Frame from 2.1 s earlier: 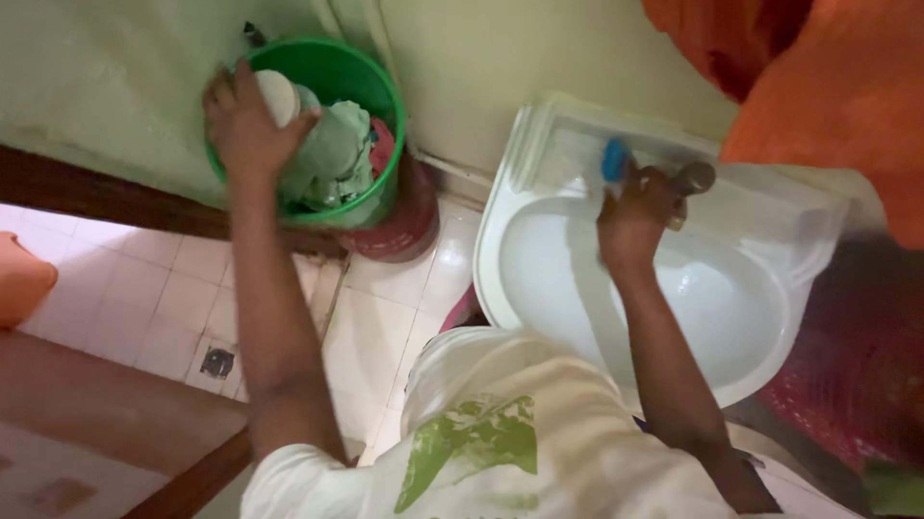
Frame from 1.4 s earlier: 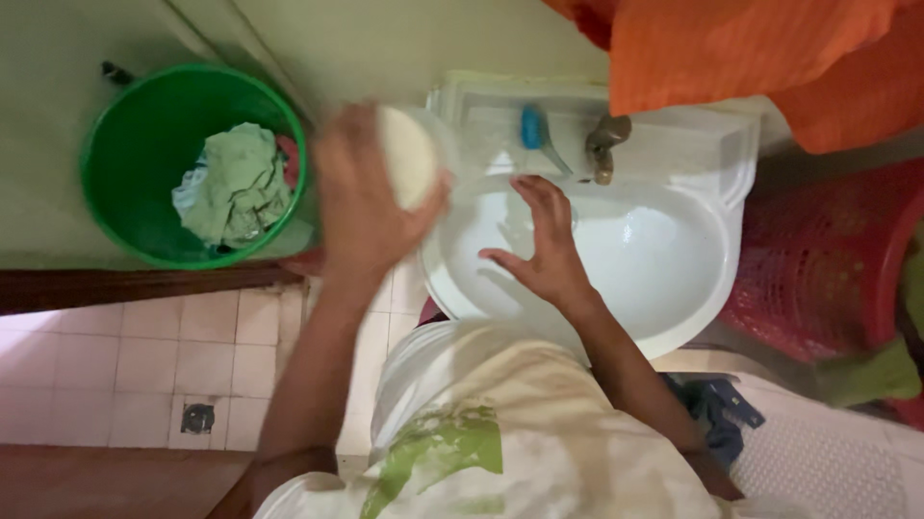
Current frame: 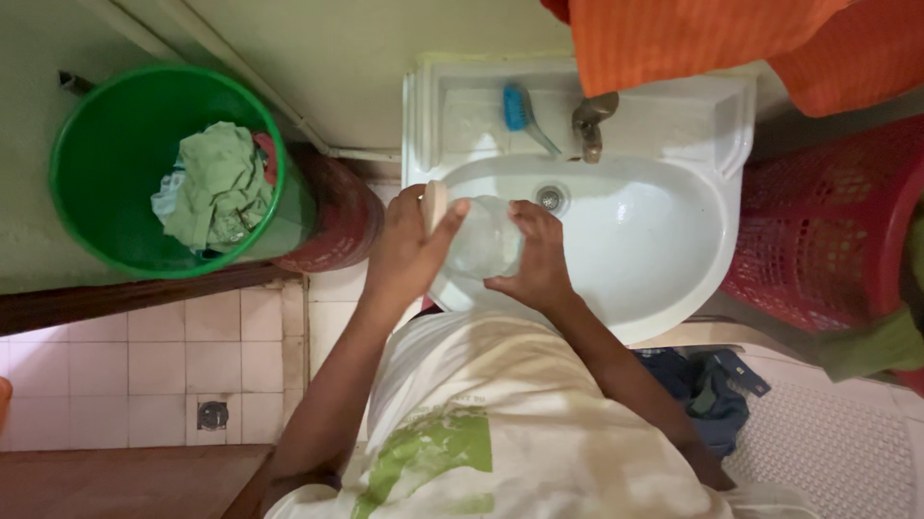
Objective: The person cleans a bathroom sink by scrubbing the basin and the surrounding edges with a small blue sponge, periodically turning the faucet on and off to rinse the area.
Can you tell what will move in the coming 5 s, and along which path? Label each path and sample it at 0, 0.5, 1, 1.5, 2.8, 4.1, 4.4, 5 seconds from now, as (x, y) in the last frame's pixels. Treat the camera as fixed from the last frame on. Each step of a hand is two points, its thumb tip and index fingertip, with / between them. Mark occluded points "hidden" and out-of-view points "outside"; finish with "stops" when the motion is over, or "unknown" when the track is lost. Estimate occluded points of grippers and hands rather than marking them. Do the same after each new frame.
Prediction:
clear plastic jar: (482, 238) (516, 263) (484, 253) (515, 232) (537, 255) (459, 284) (439, 275) (434, 275)
round white jar lid: (435, 209) (483, 225) (464, 233) (476, 217) (502, 238) hidden hidden hidden
left hand: (462, 208)/(421, 185) (447, 198)/(495, 203) (428, 190)/(486, 186) (443, 201)/(476, 186) (480, 212)/(501, 201) (430, 226)/(477, 232) (419, 222)/(472, 225) (416, 217)/(471, 221)
right hand: (488, 283)/(511, 212) (516, 271)/(573, 216) (532, 330)/(588, 274) (544, 284)/(555, 272) (557, 281)/(541, 266) (692, 121)/(690, 126) (675, 95)/(675, 101) (665, 108)/(664, 115)

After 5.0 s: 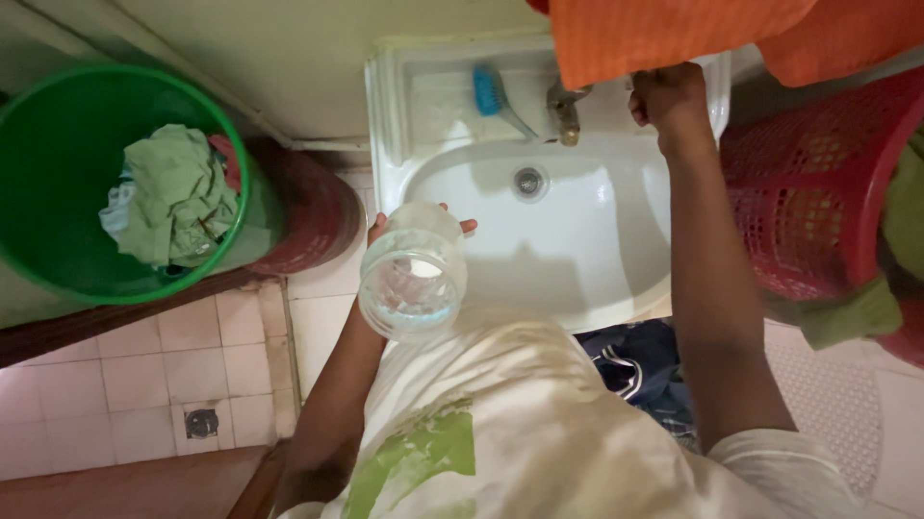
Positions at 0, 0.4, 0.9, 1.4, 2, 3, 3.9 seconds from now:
clear plastic jar: (416, 268) (414, 271) (410, 270) (412, 271) (411, 268) (456, 244) (482, 265)
left hand: (391, 210)/(449, 209) (387, 204)/(446, 204) (385, 203)/(445, 205) (383, 201)/(444, 204) (380, 200)/(443, 202) (379, 217)/(418, 205) (423, 240)/(439, 214)
right hand: (636, 73)/(636, 80) (496, 110)/(514, 130) (453, 115)/(463, 102) (436, 110)/(439, 101) (429, 120)/(429, 116) (531, 256)/(526, 248) (443, 278)/(437, 267)

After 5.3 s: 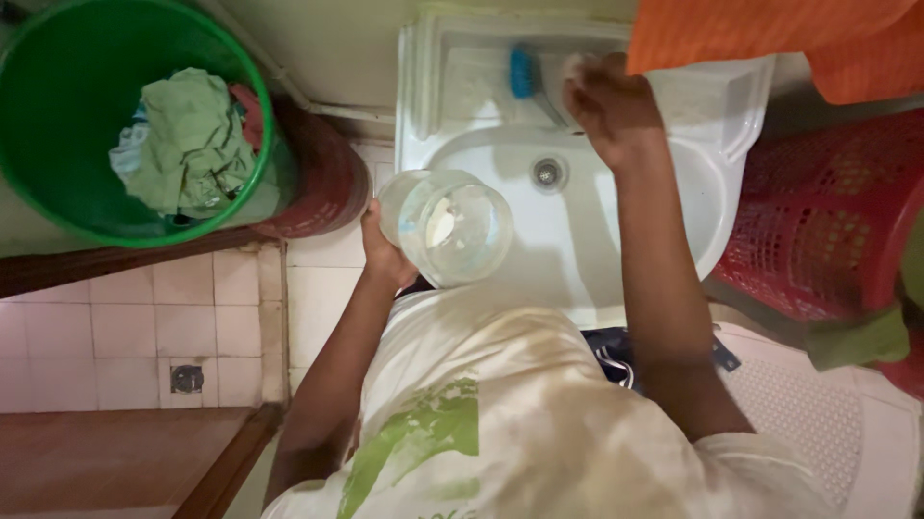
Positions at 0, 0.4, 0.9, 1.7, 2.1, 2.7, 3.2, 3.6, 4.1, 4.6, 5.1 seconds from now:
clear plastic jar: (445, 225) (429, 218) (425, 216) (423, 218) (462, 221) (558, 286) (560, 240) (452, 192) (210, 85) (230, 108) (228, 133)
round white jar lid: hidden hidden hidden hidden hidden (516, 223) (641, 306) (618, 276) (93, 83) (200, 93) (241, 131)
left hand: (371, 195)/(419, 180) (363, 196)/(417, 181) (361, 193)/(411, 177) (361, 193)/(409, 177) (397, 192)/(449, 190) (522, 239)/(523, 207) (595, 355)/(679, 296) (590, 313)/(646, 257) (155, 122)/(45, 25) (222, 110)/(164, 29) (230, 88)/(141, 9)
right hand: (599, 75)/(596, 67) (722, 124)/(722, 120) (713, 103)/(719, 115) (746, 96)/(702, 123) (705, 139)/(703, 134) (569, 169)/(568, 153) (564, 186)/(557, 172) (571, 182)/(564, 175) (605, 178)/(598, 171) (610, 177)/(599, 174) (613, 166)/(579, 158)

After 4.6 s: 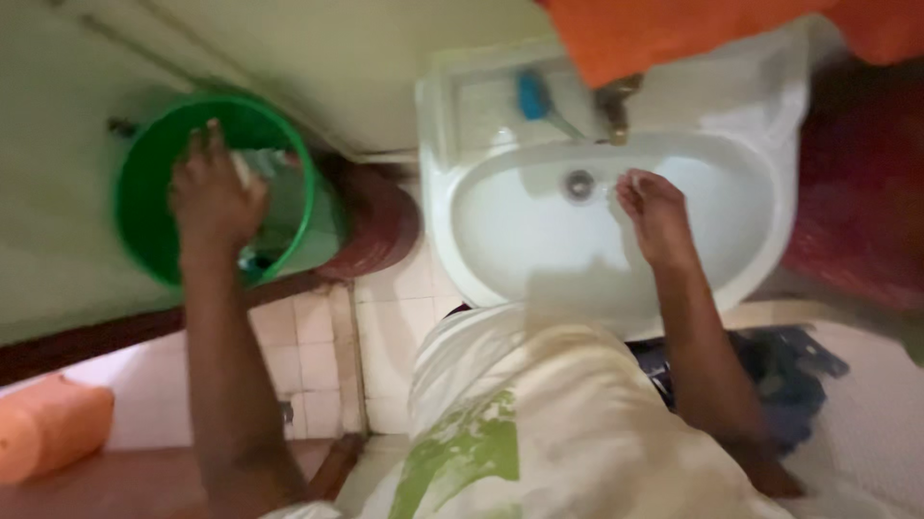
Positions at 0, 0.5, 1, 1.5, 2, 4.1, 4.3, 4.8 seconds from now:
clear plastic jar: (271, 176) (266, 199) stops
round white jar lid: (241, 173) (251, 212) stops
metal faucet handle: (619, 89) (619, 89) (619, 89) (631, 106) (629, 106) (651, 87) (652, 89) (631, 89)
left hand: (265, 179)/(212, 120) (266, 162)/(190, 111) (548, 172)/(551, 114) (636, 98)/(651, 56) (636, 91)/(651, 49) (635, 73)/(651, 42) (633, 74)/(650, 44) (592, 190)/(634, 157)
right hand: (640, 178)/(629, 177) (642, 167)/(605, 164) (626, 170)/(599, 164) (614, 160)/(604, 164) (603, 157)/(599, 163) (741, 113)/(766, 145) (726, 153)/(720, 165) (700, 135)/(681, 119)

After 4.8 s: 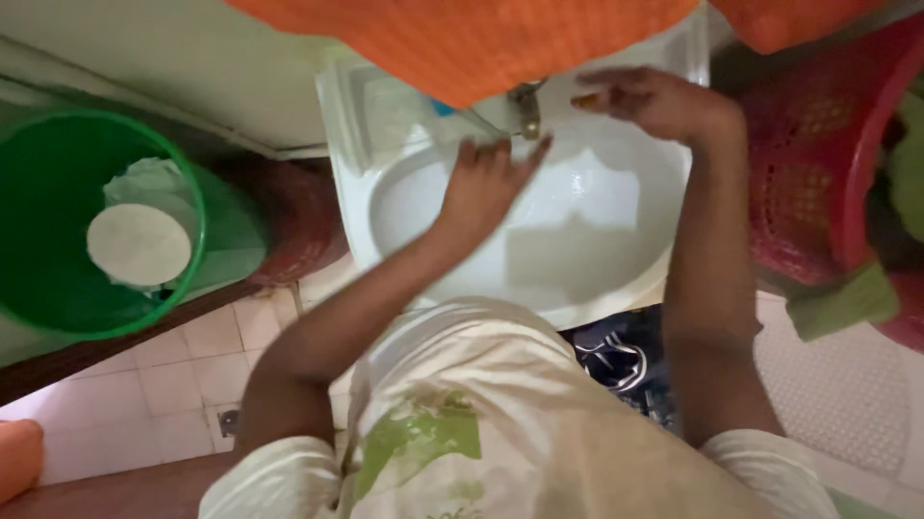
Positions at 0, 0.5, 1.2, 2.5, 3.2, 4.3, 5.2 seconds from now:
blue scrub brush: (445, 107) (445, 107) (445, 107) (429, 87) (579, 131) (629, 51) (601, 57)
left hand: (508, 172)/(543, 136) (436, 259)/(425, 226) (380, 193)/(323, 171) (363, 177)/(312, 175) (345, 168)/(303, 168) (355, 163)/(309, 159) (349, 172)/(317, 168)
right hand: (604, 110)/(587, 95) (604, 85)/(589, 80) (549, 91)/(553, 78) (427, 101)/(439, 75) (571, 152)/(604, 138) (630, 76)/(635, 37) (603, 84)/(609, 49)

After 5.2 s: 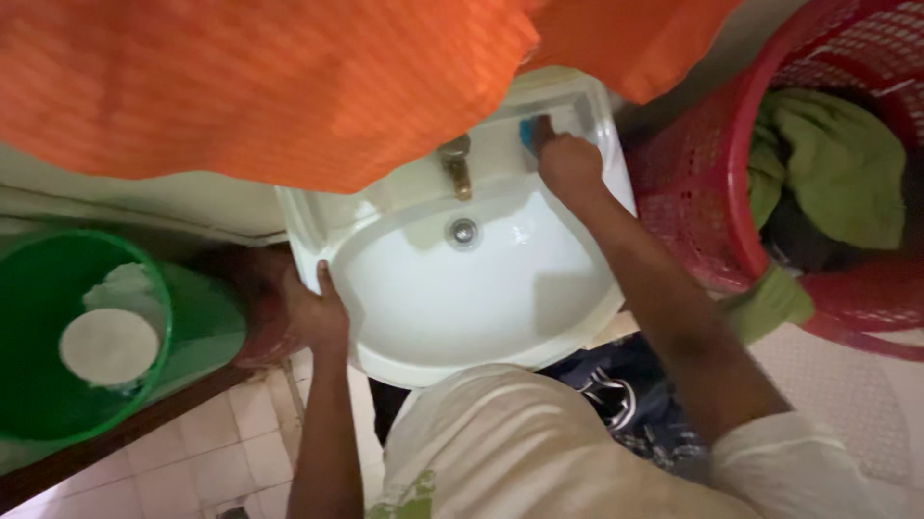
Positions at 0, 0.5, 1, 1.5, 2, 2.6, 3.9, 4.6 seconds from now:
blue scrub brush: (533, 134) (484, 161) (476, 162) (516, 144) (545, 132) (553, 125) (539, 138) (541, 127)
left hand: (321, 263)/(291, 263) (329, 263)/(284, 257) (420, 258)/(377, 198) (447, 146)/(450, 150) (453, 143)/(449, 151) (454, 124)/(453, 111) (342, 217)/(305, 182) (321, 205)/(290, 178)
right hand: (545, 150)/(544, 119) (516, 173)/(502, 135) (508, 179)/(492, 139) (533, 169)/(521, 137) (558, 149)/(561, 124) (544, 144)/(568, 128) (541, 150)/(558, 156) (553, 140)/(559, 136)

